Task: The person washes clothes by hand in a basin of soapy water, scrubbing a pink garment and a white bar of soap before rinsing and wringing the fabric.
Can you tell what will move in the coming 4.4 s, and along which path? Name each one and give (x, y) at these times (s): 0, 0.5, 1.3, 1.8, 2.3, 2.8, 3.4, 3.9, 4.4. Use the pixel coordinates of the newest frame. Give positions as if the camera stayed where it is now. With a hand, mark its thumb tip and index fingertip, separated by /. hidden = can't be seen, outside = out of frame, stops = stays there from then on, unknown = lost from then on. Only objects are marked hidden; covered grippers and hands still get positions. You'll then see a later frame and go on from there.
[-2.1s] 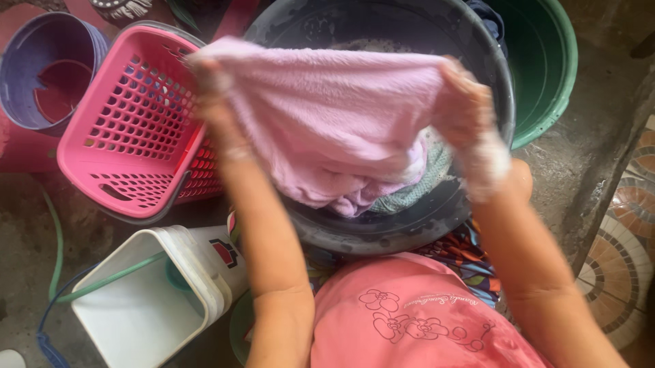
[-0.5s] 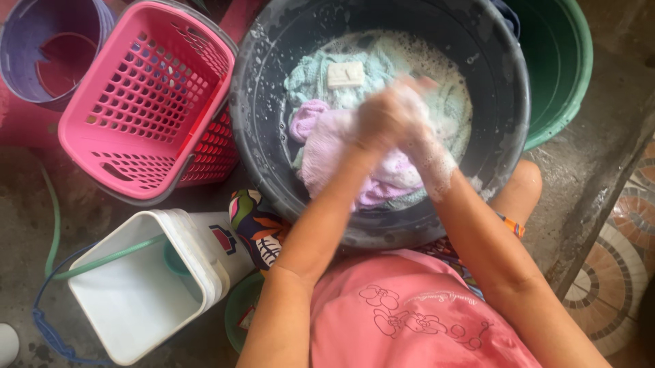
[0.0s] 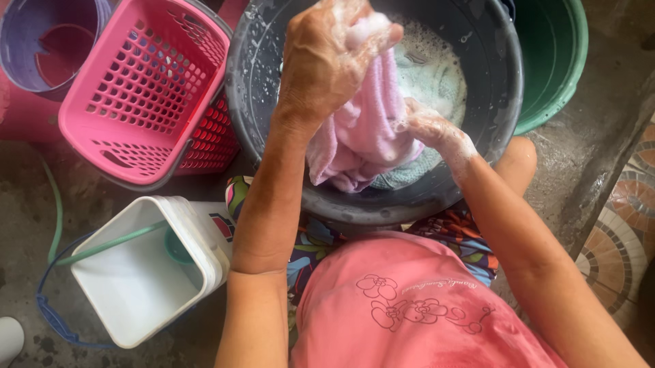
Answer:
pink garment: (360, 118) (339, 82) (361, 117) (353, 143) (350, 143) (352, 141) (389, 111) (354, 141) (354, 138)
left hand: (391, 26)/(380, 29) (291, 15)/(279, 21) (346, 70)/(349, 69) (452, 83)/(439, 92) (431, 86)/(435, 93) (453, 74)/(442, 84) (328, 84)/(332, 70) (423, 72)/(413, 73) (398, 86)/(413, 71)
right hand: (393, 130)/(387, 108) (421, 82)/(409, 57) (427, 81)/(410, 84) (424, 82)/(408, 84) (424, 82)/(410, 85) (427, 81)/(411, 86) (538, 78)/(501, 55) (413, 87)/(397, 86) (407, 93)/(389, 91)

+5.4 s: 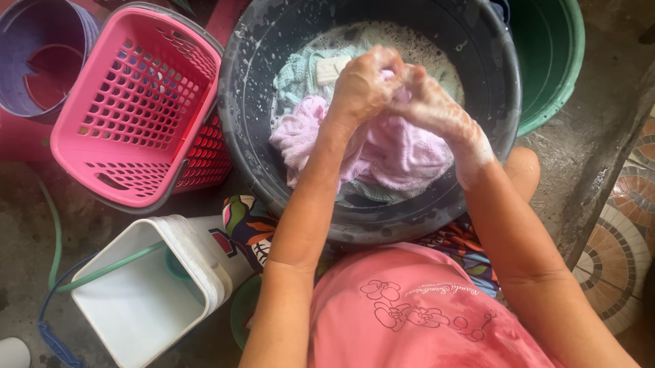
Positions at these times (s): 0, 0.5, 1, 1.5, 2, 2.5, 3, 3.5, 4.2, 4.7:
pink garment: (374, 141) (359, 117) (346, 142) (365, 153) (364, 154) (336, 135) (345, 144) (341, 148) (365, 144) (300, 113)
left hand: (407, 68)/(399, 68) (296, 89)/(298, 75) (432, 108)/(429, 99) (339, 87)/(348, 64) (405, 110)/(411, 79) (246, 93)/(224, 80) (410, 99)/(406, 102) (404, 98)/(402, 107) (340, 94)/(344, 106) (84, 99)/(101, 86)
right hand: (385, 100)/(383, 95) (429, 66)/(424, 70) (394, 96)/(385, 99) (363, 163)/(369, 169) (390, 143)/(384, 126) (439, 126)/(441, 117) (399, 116)/(387, 104) (391, 117)/(379, 115) (372, 122)/(374, 100) (429, 75)/(421, 53)

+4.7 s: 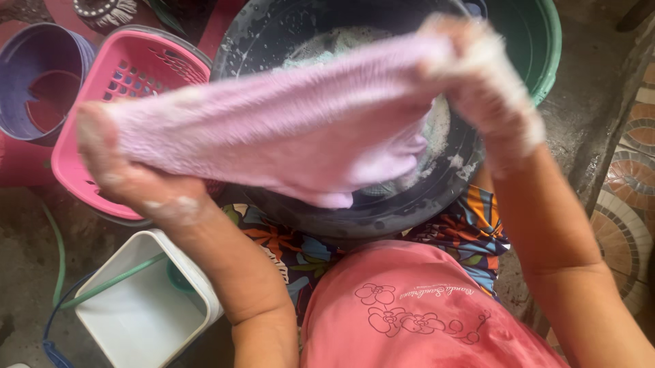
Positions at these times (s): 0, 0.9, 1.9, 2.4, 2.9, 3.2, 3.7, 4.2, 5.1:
pink garment: (297, 121) (331, 150) (300, 136) (358, 158) (338, 132) (351, 150) (362, 162) (367, 165) (345, 152)
left hand: (81, 119)/(98, 105) (375, 167)/(377, 143) (222, 113)/(209, 92) (321, 127)/(320, 119) (268, 102)/(271, 84) (397, 99)/(383, 107) (324, 92)/(323, 77) (327, 82)/(324, 69) (395, 108)/(377, 84)
right hand: (424, 75)/(415, 54) (353, 132)/(342, 129) (437, 74)/(424, 84) (357, 152)/(335, 129) (411, 81)/(371, 81) (354, 108)/(356, 99) (357, 124)/(340, 127) (368, 123)/(357, 128) (368, 92)/(347, 101)

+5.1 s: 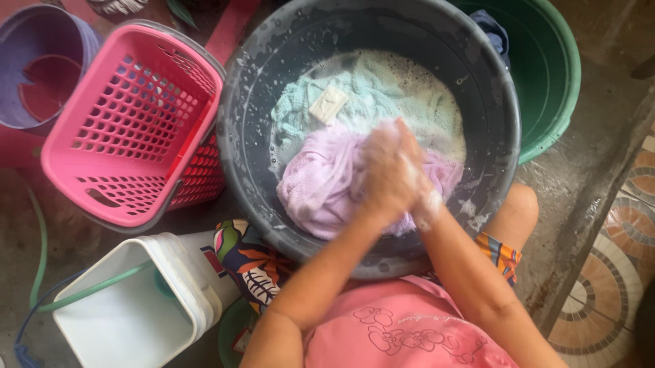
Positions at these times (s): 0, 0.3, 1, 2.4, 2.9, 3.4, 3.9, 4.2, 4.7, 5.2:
pink garment: (353, 179) (368, 170) (347, 178) (360, 153) (350, 174) (373, 174) (354, 177) (347, 178) stops
left hand: (409, 142)/(393, 116) (390, 110)/(376, 122) (438, 127)/(433, 116) (354, 115)/(339, 94) (438, 132)/(423, 119) (381, 118)/(384, 121) (432, 139)/(429, 128) (425, 121)/(424, 122) (439, 137)/(441, 144) (455, 121)/(438, 127)
right hand: (383, 123)/(360, 128) (428, 105)/(407, 109) (402, 120)/(397, 122) (421, 113)/(395, 112) (395, 121)/(386, 119) (402, 146)/(398, 132) (422, 124)/(411, 123) (397, 127)/(396, 122) (406, 120)/(408, 113) (416, 119)/(415, 111)

